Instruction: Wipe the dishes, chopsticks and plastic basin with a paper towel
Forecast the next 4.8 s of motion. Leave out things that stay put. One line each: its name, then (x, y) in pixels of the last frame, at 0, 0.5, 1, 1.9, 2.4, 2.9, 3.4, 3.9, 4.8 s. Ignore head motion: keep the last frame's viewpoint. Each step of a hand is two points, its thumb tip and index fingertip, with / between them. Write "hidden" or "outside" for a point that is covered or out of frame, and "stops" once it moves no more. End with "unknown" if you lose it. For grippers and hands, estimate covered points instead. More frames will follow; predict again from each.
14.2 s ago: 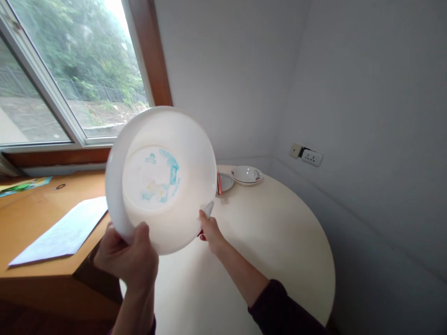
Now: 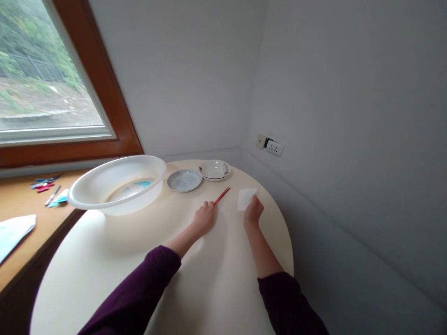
white paper towel: (246, 199) (239, 203) (242, 203) (244, 199) (243, 196) (233, 198) (187, 218) (160, 233) (172, 244)
bunch of red and wooden chopsticks: (219, 198) (230, 195) (231, 200) (227, 205) stops
grey-blue plate: (184, 181) (184, 181) (184, 181) (185, 180) (183, 189) (175, 227) (176, 236) stops
left hand: (211, 215)/(214, 208) (224, 207)/(224, 204) (229, 210)/(227, 205) (179, 187)/(185, 190) (177, 200)/(178, 198) (160, 239)/(162, 235) (164, 247)/(166, 236) (159, 244)/(166, 227) (156, 224)/(168, 223)
right hand: (254, 195)/(249, 196) (244, 198)/(240, 198) (246, 199)/(244, 197) (247, 194)/(248, 191) (240, 196)/(243, 192) (234, 199)/(234, 199) (194, 224)/(187, 215) (167, 239)/(158, 224) (169, 266)/(169, 241)

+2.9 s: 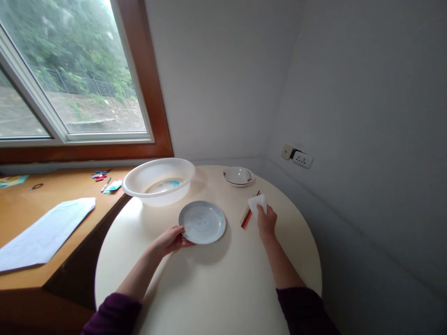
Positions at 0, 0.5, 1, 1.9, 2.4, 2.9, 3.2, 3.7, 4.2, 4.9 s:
white paper towel: (257, 204) (212, 217) (189, 225) (199, 237) (197, 220) (199, 246) (187, 232) (207, 214) (206, 248) (195, 256)
grey-blue plate: (203, 222) (205, 229) (205, 226) (201, 228) (201, 228) (203, 229) (204, 227) (203, 232) stops
left hand: (189, 231)/(190, 228) (194, 237)/(195, 228) (190, 234)/(196, 220) (186, 217)/(195, 218) (188, 220)/(194, 218) (185, 217)/(194, 217) (183, 217)/(196, 225) (187, 219)/(193, 218) stops
right hand: (258, 205)/(258, 205) (218, 223)/(211, 214) (195, 232)/(187, 218) (196, 255)/(196, 234) (192, 228)/(197, 211) (190, 265)/(199, 244) (177, 254)/(179, 237) (210, 222)/(201, 217) (213, 254)/(203, 253) (196, 259)/(197, 257)

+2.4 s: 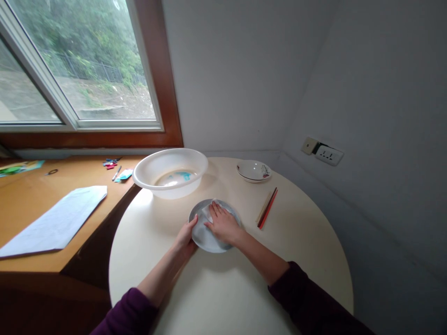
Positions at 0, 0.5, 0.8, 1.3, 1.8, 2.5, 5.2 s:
white paper towel: (209, 215) (213, 244) (200, 228) (220, 209) (220, 247) (208, 254) (218, 203)
right hand: (204, 223)/(209, 206) (204, 264)/(212, 241) (190, 252)/(191, 233) (224, 219)/(213, 213) (228, 254)/(217, 251) (210, 257)/(210, 256) (216, 203)/(211, 212)

